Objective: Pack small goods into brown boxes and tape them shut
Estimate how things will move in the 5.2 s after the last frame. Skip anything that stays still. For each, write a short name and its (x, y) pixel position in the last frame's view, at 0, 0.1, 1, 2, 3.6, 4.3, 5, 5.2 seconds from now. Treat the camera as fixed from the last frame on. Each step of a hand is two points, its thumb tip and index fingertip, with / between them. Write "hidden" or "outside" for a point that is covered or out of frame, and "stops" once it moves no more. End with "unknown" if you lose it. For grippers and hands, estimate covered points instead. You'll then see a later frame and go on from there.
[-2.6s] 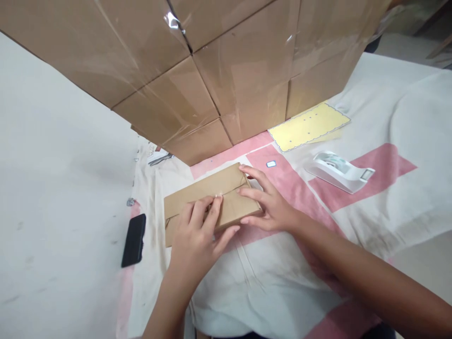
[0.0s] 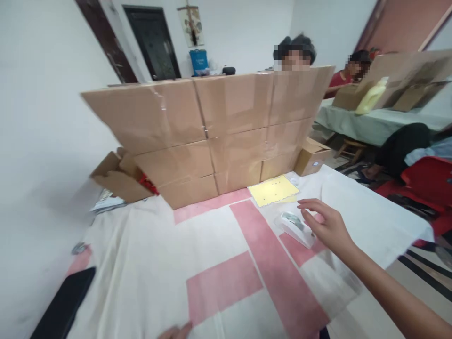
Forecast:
brown cardboard box: (117, 180) (117, 180) (102, 172) (154, 329) (174, 317) (196, 290) (184, 300) (184, 301)
white and brown snack packet: (107, 202) (107, 202) (100, 185) hidden (158, 289) (177, 308) (166, 308) (169, 326)
right hand: (304, 213)/(298, 212) (275, 217)/(269, 216) (123, 185)/(125, 177) outside (195, 252)/(200, 260) (202, 285)/(199, 282) (199, 281)/(192, 288) (198, 296)/(206, 302)

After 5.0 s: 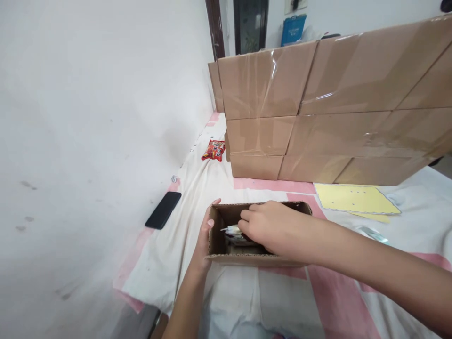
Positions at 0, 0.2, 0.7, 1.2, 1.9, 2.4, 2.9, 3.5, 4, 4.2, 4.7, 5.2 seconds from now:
brown cardboard box: (258, 235) (260, 235) (265, 239) (259, 249) (258, 251) (259, 244) (259, 250) (258, 250) (258, 253) (259, 254) (261, 249) (262, 247)
white and brown snack packet: (237, 235) (239, 247) hidden hidden hidden hidden hidden hidden hidden hidden hidden hidden
small blue-edged label sticker: hidden hidden outside outside outside outside outside outside outside (310, 311) (344, 204) (351, 205)
left hand: (213, 215)/(219, 200) (216, 216)/(221, 201) (222, 218)/(224, 201) (232, 228)/(225, 203) (220, 230)/(229, 220) (276, 262)/(277, 230) (275, 266)/(279, 234) (278, 270)/(278, 236) (279, 277)/(282, 242) (280, 278)/(281, 242) (280, 281)/(283, 245) (278, 269)/(286, 237)
right hand: (260, 233)/(252, 236) (256, 243)/(262, 251) (269, 213)/(281, 224) (344, 241)/(308, 227) (299, 234)/(303, 204) (315, 279)/(303, 256) (407, 255)/(405, 251) (389, 283)/(371, 279) outside outside (343, 210)/(348, 219) (344, 201)/(358, 202)

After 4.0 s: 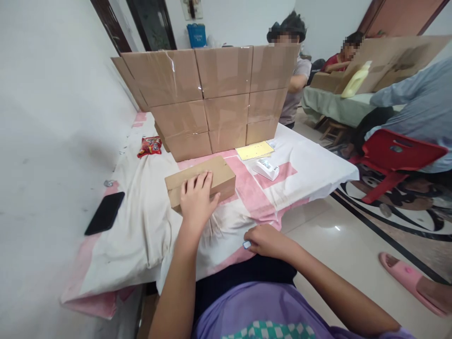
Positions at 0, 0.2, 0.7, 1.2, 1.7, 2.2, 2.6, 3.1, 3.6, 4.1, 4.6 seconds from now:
small blue-edged label sticker: (247, 245) (247, 215) (246, 149) (252, 151) (257, 152) stops
right hand: (252, 246)/(251, 247) (251, 244)/(253, 248) (243, 150)/(247, 154) (252, 153)/(259, 151) (269, 165)/(277, 169) (268, 167)/(275, 167) (267, 165)/(273, 164) (267, 164)/(276, 165) (272, 166)/(279, 169) (275, 170)/(278, 172) (278, 170)/(279, 165)

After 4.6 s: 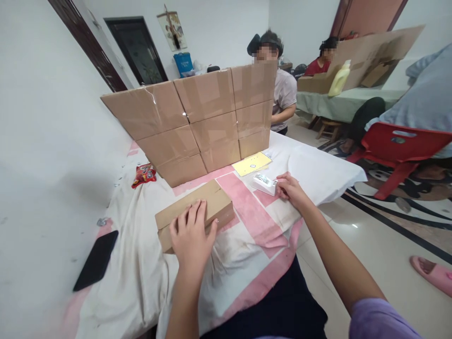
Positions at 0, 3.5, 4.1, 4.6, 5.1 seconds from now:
piece of clear tape: hidden (264, 183) (199, 184) (203, 189) (203, 190)
left hand: (211, 217)/(205, 201) (177, 215)/(177, 197) (200, 214)/(204, 197) (199, 212)/(203, 198) (197, 209)/(200, 196)
right hand: (277, 184)/(278, 178) (265, 184)/(266, 180) (204, 187)/(203, 176) (204, 191)/(212, 176) (205, 195)/(213, 175)

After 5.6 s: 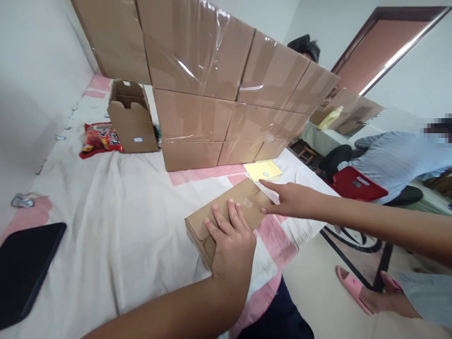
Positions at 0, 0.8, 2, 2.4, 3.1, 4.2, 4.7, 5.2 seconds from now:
brown cardboard box: (229, 219) (228, 208) (229, 205) (227, 208) (227, 207) (232, 203) stops
small blue-edged label sticker: (266, 174) (266, 174) (271, 172) (253, 192) (247, 200) (276, 208) (276, 208) (282, 187)
small blue-edged label sticker: hidden hidden hidden (254, 198) (248, 201) (272, 176) hidden hidden
left hand: (237, 226)/(239, 206) (226, 223)/(235, 201) (227, 220)/(230, 197) (214, 226)/(228, 198) (216, 226)/(232, 196) (229, 225)/(233, 195) (235, 228)/(234, 196) unknown
right hand: (260, 210)/(259, 180) (280, 173)/(274, 172) (270, 171)/(274, 176) (260, 189)/(255, 192) (253, 200)/(249, 199) (272, 175)/(269, 172) (283, 211)/(277, 205) (288, 188)/(284, 182)

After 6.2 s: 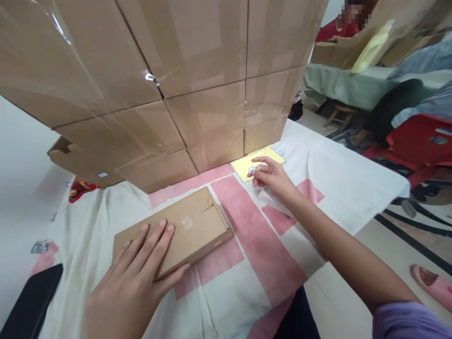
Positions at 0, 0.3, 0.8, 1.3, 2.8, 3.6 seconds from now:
brown cardboard box: (174, 235) (194, 224) (232, 203) (220, 208) (240, 190) (232, 190)
small blue-edged label sticker: (251, 171) (267, 162) stops
small blue-edged label sticker: hidden (247, 187) (235, 207) (239, 198) (229, 208) (231, 202)
right hand: (252, 171)/(253, 163) (237, 189)/(238, 193) (224, 212)/(226, 214) (225, 206)/(229, 208) (231, 221)/(220, 219) (232, 217)/(219, 212)

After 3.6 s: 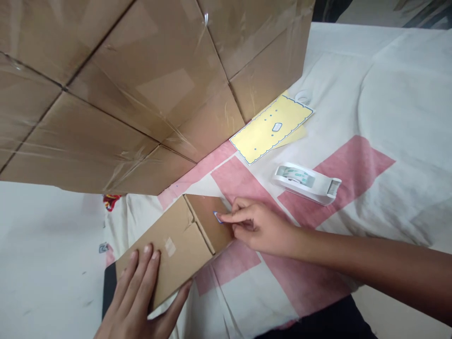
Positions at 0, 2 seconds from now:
brown cardboard box: (174, 247) outside
small blue-edged label sticker: (218, 217) (256, 18)
right hand: (233, 223)/(213, 222) (179, 206)/(174, 190)

